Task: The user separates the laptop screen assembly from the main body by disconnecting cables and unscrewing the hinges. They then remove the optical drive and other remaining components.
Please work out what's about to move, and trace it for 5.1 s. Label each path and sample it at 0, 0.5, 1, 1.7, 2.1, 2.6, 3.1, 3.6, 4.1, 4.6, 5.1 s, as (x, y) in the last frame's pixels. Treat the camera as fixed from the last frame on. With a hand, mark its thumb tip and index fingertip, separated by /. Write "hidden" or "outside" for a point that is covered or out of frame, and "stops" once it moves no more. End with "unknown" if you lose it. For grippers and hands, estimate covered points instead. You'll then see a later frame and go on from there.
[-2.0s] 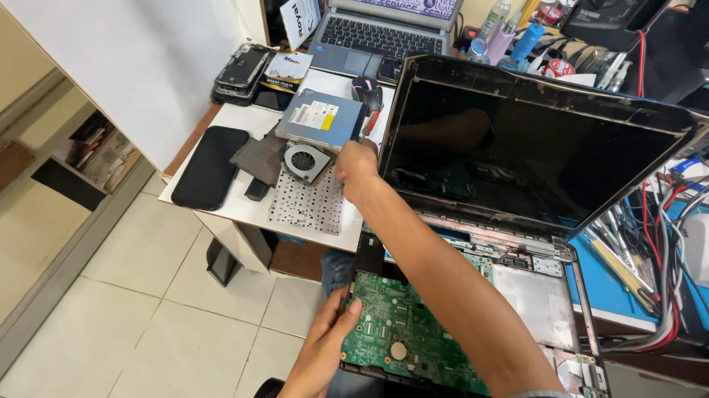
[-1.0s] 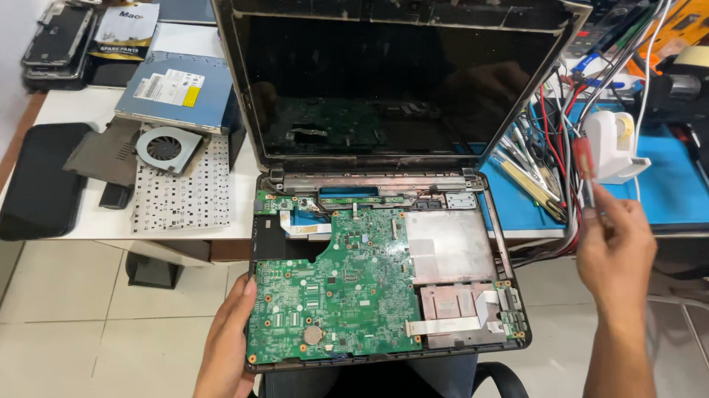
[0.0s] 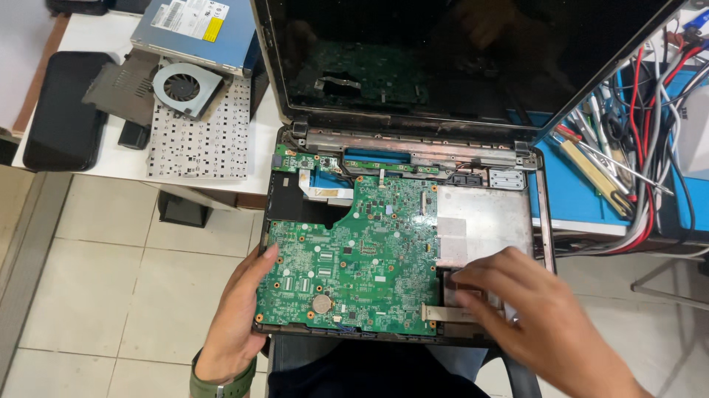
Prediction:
left hand: (276, 256)/(295, 240) (270, 264)/(283, 246) (279, 286)/(267, 256) (286, 285)/(268, 254) (289, 286)/(268, 255) (287, 286)/(268, 254) (290, 288)/(271, 255) (288, 288)/(270, 255) (289, 288)/(270, 255) (285, 287)/(271, 255) (288, 285)/(282, 259)
right hand: (462, 305)/(457, 288) (434, 333)/(430, 321) (425, 335)/(411, 294) (425, 335)/(402, 290) (439, 314)/(406, 295) (459, 344)/(426, 329) (446, 329)/(416, 322) (436, 334)/(438, 309) (431, 328)/(445, 324) (450, 339)/(454, 327) (474, 268)/(466, 233)

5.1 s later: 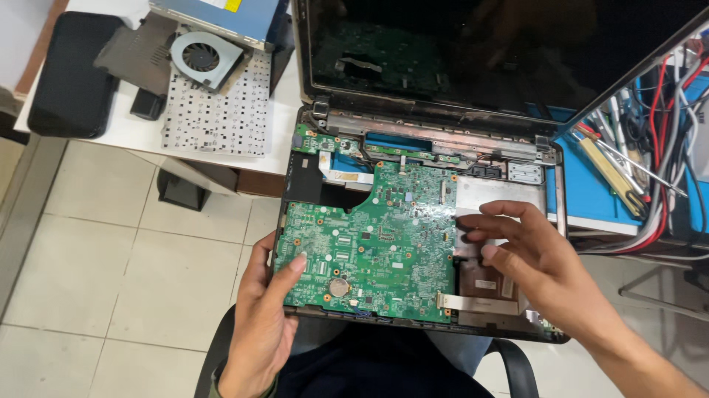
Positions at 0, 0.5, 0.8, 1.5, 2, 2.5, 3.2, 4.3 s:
opened black laptop: (430, 137) (426, 137) (431, 135) (433, 137) (432, 139) (431, 141) (413, 142) (409, 146)
left hand: (301, 264)/(294, 239) (295, 261)/(298, 239) (273, 252)/(310, 235) (279, 259)/(303, 236) (365, 330)/(359, 313) (325, 324)/(248, 293) (347, 324)/(353, 308) (351, 320)/(351, 313)
right hand: (492, 255)/(483, 221) (488, 237)/(481, 209) (486, 226)/(480, 200) (480, 215)/(477, 191) (478, 216)/(476, 190) (375, 337)/(375, 307) (353, 339)/(351, 305) (368, 326)/(370, 323)

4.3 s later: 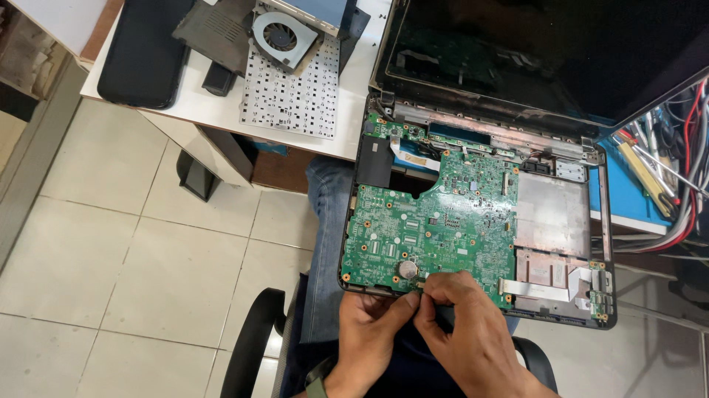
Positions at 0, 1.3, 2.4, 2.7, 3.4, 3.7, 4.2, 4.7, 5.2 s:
left hand: (419, 299)/(419, 292) (420, 300)/(419, 286) (407, 295)/(413, 296) (407, 297)/(402, 317) (402, 300)/(387, 269) (401, 298)/(394, 280) (385, 297)/(380, 312) (340, 278)/(377, 244) (336, 256)/(364, 234)
right hand: (429, 307)/(434, 303) (426, 317)/(431, 293) (425, 298)/(430, 298) (428, 298)/(432, 301) (530, 261)/(529, 232) (536, 220)/(534, 196) (524, 202)/(517, 180) (518, 192)/(515, 182) (515, 190)/(513, 184)

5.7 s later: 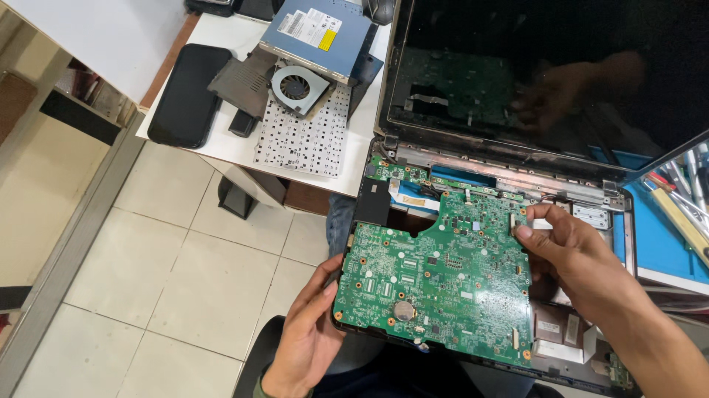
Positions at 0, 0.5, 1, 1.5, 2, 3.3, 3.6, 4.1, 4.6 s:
opened black laptop: (498, 174) (498, 175) (497, 173) (497, 173) (497, 173) (507, 175) (511, 175) (513, 169) (507, 162)
green laptop motherboard: (440, 273) (438, 274) (437, 274) (433, 273) (446, 259) (487, 204) (489, 203) (486, 207) (490, 218)
left hand: (336, 292)/(350, 265) (347, 297)/(347, 252) (364, 310)/(345, 255) (347, 287)/(344, 258) (358, 258)/(365, 246) (393, 201)/(388, 178) (393, 200)/(390, 178) (392, 202)/(389, 181) (399, 216)/(391, 190)
right hand: (518, 236)/(522, 225) (518, 236)/(521, 230) (518, 239)/(513, 229) (524, 242)/(515, 230) outside/(578, 323) (605, 363)/(662, 290) (600, 366)/(661, 307) outside/(484, 262) (443, 347)/(481, 237)

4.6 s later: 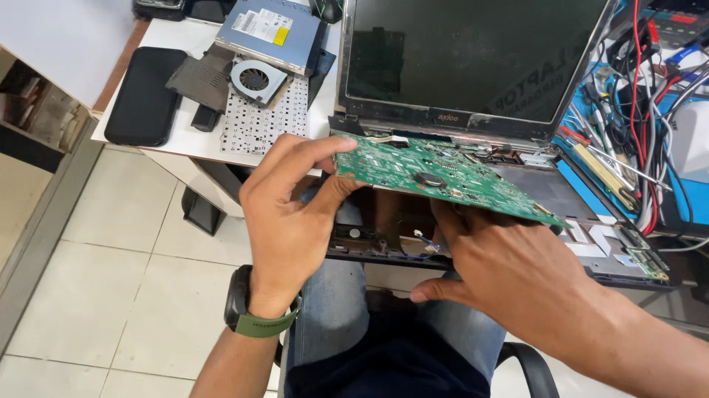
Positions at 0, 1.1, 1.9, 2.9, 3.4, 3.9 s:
opened black laptop: (454, 135) (453, 137) (454, 135) (453, 134) (459, 158) (459, 158)
green laptop motherboard: (443, 177) (446, 159) (444, 159) (448, 144) (447, 138) (437, 114)
left hand: (363, 175)/(352, 150) (363, 146)/(350, 130) (361, 148)/(348, 128) (360, 136)/(342, 129) (357, 128)/(340, 125) (362, 134)/(323, 97)
right hand: (419, 305)/(439, 198) (427, 304)/(462, 184) (429, 272)/(452, 182) (429, 285)/(439, 217) (571, 193)/(586, 111) (547, 117)/(543, 107)

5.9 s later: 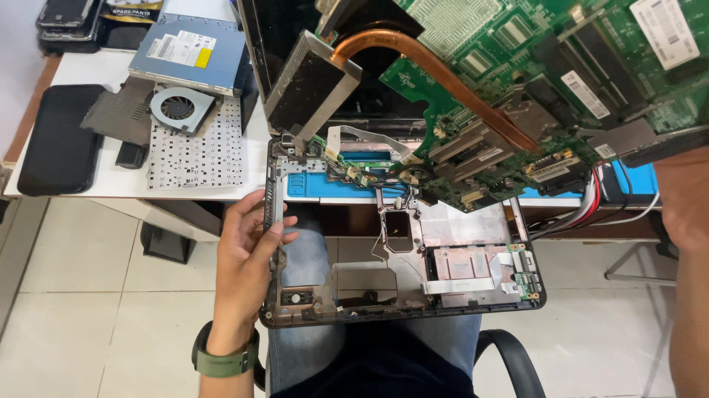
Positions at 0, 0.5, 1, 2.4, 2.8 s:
opened black laptop: (393, 166) (388, 161) (389, 157) (367, 99) (367, 99)
green laptop motherboard: (532, 94) (522, 102) (516, 100) (349, 233) (395, 248)
left hand: (278, 231)/(264, 200) (277, 233)/(266, 201) (280, 231)/(263, 198) (254, 308)/(269, 268) (293, 312)/(304, 312)
right hand: (662, 222)/(671, 209) (692, 144)/(696, 177) (669, 199)/(655, 184) (510, 280)/(515, 237) (518, 203)/(502, 173)

